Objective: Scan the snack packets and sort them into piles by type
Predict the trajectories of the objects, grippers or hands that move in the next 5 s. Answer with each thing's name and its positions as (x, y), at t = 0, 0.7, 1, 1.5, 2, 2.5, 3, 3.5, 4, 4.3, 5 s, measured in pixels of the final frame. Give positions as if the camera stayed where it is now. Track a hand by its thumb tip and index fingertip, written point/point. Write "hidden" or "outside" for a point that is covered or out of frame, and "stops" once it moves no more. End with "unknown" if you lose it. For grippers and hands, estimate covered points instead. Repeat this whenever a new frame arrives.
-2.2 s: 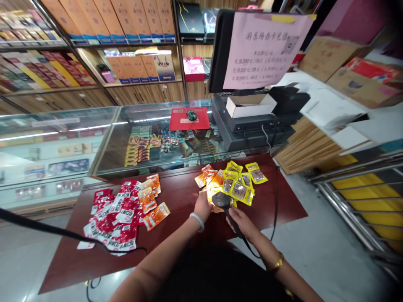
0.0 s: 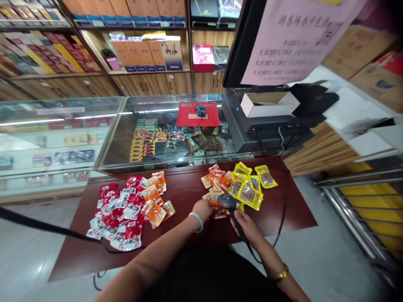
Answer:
black handheld barcode scanner: (228, 203) (218, 205) (195, 211) (179, 213) (200, 209) (221, 205) (186, 209) (175, 213) (185, 210) (207, 204) (213, 208)
orange snack packet: (219, 209) (205, 210) (191, 213) (148, 212) (147, 212) (147, 212) (147, 212) hidden hidden hidden hidden
orange snack packet: hidden hidden hidden hidden (213, 195) (204, 199) (179, 199) (162, 203) (150, 193) (152, 195) (152, 195)
orange snack packet: hidden hidden hidden hidden hidden hidden (208, 181) (208, 181) (208, 181) (208, 181) (199, 189)
left hand: (215, 208)/(211, 212) (200, 205)/(201, 206) (184, 211)/(186, 211) (141, 212)/(140, 212) (199, 200)/(200, 197) (200, 195)/(199, 196) (180, 204)/(176, 199) (155, 206)/(154, 195) (141, 196)/(139, 186) (187, 187)/(186, 178) (192, 189)/(192, 190)
right hand: (234, 211)/(233, 218) (224, 213)/(224, 219) (202, 217)/(202, 222) (186, 219)/(185, 220) unknown

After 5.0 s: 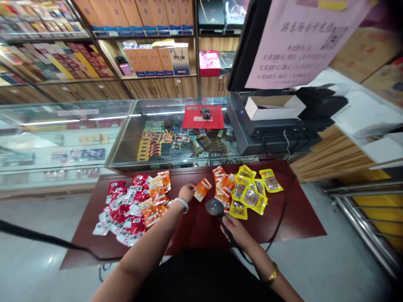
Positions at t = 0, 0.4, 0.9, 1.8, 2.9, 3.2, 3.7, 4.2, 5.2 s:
black handheld barcode scanner: (215, 209) (184, 215) (170, 219) (228, 205) (178, 216) (169, 223) (178, 217) (223, 210) (197, 210)
orange snack packet: (202, 190) (176, 201) (149, 211) (149, 208) (149, 208) hidden hidden hidden hidden
orange snack packet: hidden hidden hidden (223, 193) (177, 208) (157, 219) (156, 214) stops
orange snack packet: hidden hidden hidden hidden hidden hidden (222, 197) (222, 197) (190, 194)
left hand: (196, 190)/(196, 191) (172, 203)/(172, 204) (143, 210)/(143, 213) (221, 189)/(222, 188) (176, 220)/(174, 215) (157, 229)/(154, 228) (161, 222)/(156, 217) (215, 192)/(214, 190) (189, 195)/(183, 197)
right hand: (223, 217)/(221, 222) (191, 221)/(191, 224) (175, 224)/(178, 225) (235, 213)/(234, 222) (184, 222)/(184, 224) (174, 229)/(176, 229) (183, 224)/(184, 225) (229, 218)/(228, 225) (204, 218)/(203, 222)

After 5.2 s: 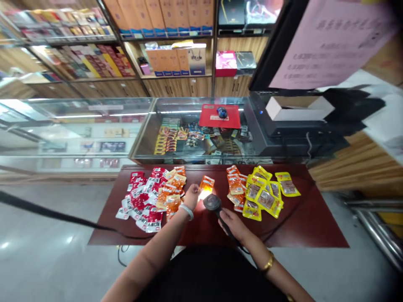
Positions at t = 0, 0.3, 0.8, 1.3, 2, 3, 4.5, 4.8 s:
black handheld barcode scanner: (213, 204) (192, 205) (196, 200) (239, 200) (242, 202) (205, 203) (243, 202) (249, 203)
orange snack packet: (206, 188) (179, 193) (170, 188) (176, 188) (176, 188) hidden hidden hidden
orange snack packet: hidden hidden hidden (236, 181) (233, 183) (189, 202) (176, 203) (176, 203)
left hand: (204, 189)/(199, 190) (179, 192)/(174, 195) (168, 190)/(160, 187) (235, 185)/(225, 182) (231, 188)/(225, 175) (188, 203)/(183, 200) (233, 194)/(234, 191) (234, 194)/(232, 192)
right hand: (220, 212)/(218, 216) (198, 211)/(197, 213) (202, 207)/(201, 210) (246, 208)/(243, 216) (250, 211)/(246, 217) (210, 211)/(210, 214) (249, 211)/(247, 219) (257, 212)/(254, 221)

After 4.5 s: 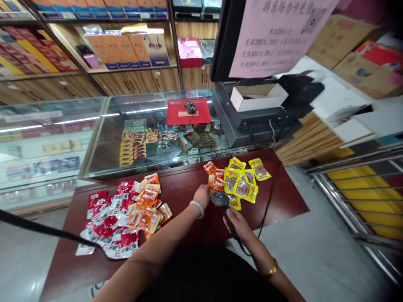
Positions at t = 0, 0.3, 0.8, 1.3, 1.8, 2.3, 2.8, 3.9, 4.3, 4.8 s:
black handheld barcode scanner: (220, 200) (227, 200) (222, 202) (192, 212) (170, 222) (189, 214) (219, 206) (191, 207) (182, 211) (199, 205)
orange snack packet: (216, 188) (218, 189) (215, 190) (183, 197) (145, 217) (150, 198) (150, 198) (150, 198) hidden hidden
orange snack packet: hidden hidden hidden (212, 188) (212, 188) (212, 188) (212, 188) (187, 204) (177, 202) (166, 199)
left hand: (212, 193)/(213, 189) (213, 192)/(212, 190) (209, 193)/(208, 192) (179, 199)/(176, 201) (138, 224)/(136, 226) (151, 216)/(145, 211) (210, 189)/(210, 189) (186, 208)/(189, 207) unknown
right hand: (227, 209)/(227, 216) (234, 208)/(233, 217) (228, 210)/(230, 217) (200, 219)/(200, 223) (175, 230)/(178, 228) (196, 222)/(195, 223) (227, 215)/(226, 222) (199, 214)/(200, 219) (189, 220)/(192, 224) (207, 212)/(208, 218)

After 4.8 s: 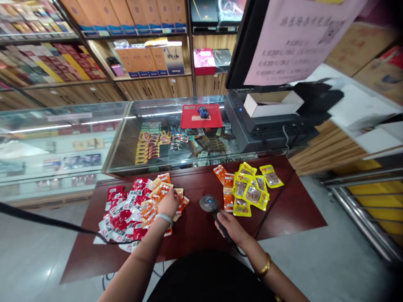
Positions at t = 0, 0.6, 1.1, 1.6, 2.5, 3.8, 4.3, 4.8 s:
black handheld barcode scanner: (210, 206) (231, 202) (220, 200) (197, 208) (225, 206) (191, 210) (191, 213) (226, 211)
orange snack packet: (220, 174) (222, 174) (204, 187) (174, 201) hidden hidden hidden hidden
orange snack packet: (229, 182) (229, 182) (229, 182) (229, 182) (225, 180) (180, 194) (162, 195) hidden
left hand: (179, 195)/(177, 195) (221, 175)/(216, 167) (203, 188)/(201, 188) (172, 205)/(168, 206) (223, 180)/(214, 180) (175, 195)/(172, 195) (160, 201)/(152, 196) (218, 197)/(218, 196)
right hand: (217, 213)/(218, 220) (239, 210)/(233, 214) (227, 207)/(226, 214) (203, 215)/(203, 219) (233, 214)/(229, 220) (197, 217)/(197, 221) (198, 221)/(197, 223) (234, 221)/(230, 225)

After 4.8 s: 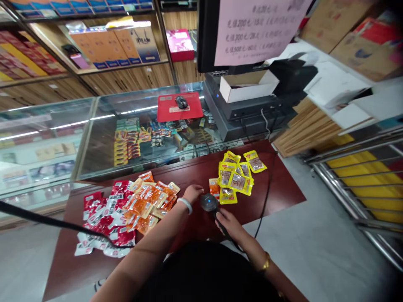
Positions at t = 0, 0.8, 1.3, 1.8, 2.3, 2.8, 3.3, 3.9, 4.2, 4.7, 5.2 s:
black handheld barcode scanner: (210, 204) (211, 196) (170, 210) (171, 211) (211, 203) (238, 193) (232, 189) (185, 187) (185, 183) (193, 186) (211, 195)
orange snack packet: (214, 187) (202, 189) (166, 208) (145, 208) (148, 204) (148, 204) (148, 204) hidden hidden hidden hidden
yellow snack packet: (226, 174) (226, 174) (226, 174) (226, 174) (226, 174) (225, 175) (221, 176) (183, 170) (177, 172) stops
left hand: (204, 190)/(204, 189) (201, 193)/(199, 196) (166, 211)/(165, 215) (139, 212)/(133, 208) (202, 197)/(205, 193) (222, 182)/(217, 177) (220, 184)/(219, 184) (181, 180)/(182, 177) (176, 178)/(176, 178) (171, 182)/(169, 179) (189, 205)/(186, 192)
right hand: (216, 213)/(214, 216) (218, 203)/(217, 208) (175, 217)/(177, 218) (176, 220)/(179, 218) (218, 211)/(216, 214) (246, 202)/(241, 205) (240, 198)/(238, 205) (192, 192)/(195, 198) (191, 188)/(194, 195) (199, 192)/(202, 199) (219, 203)/(220, 209)

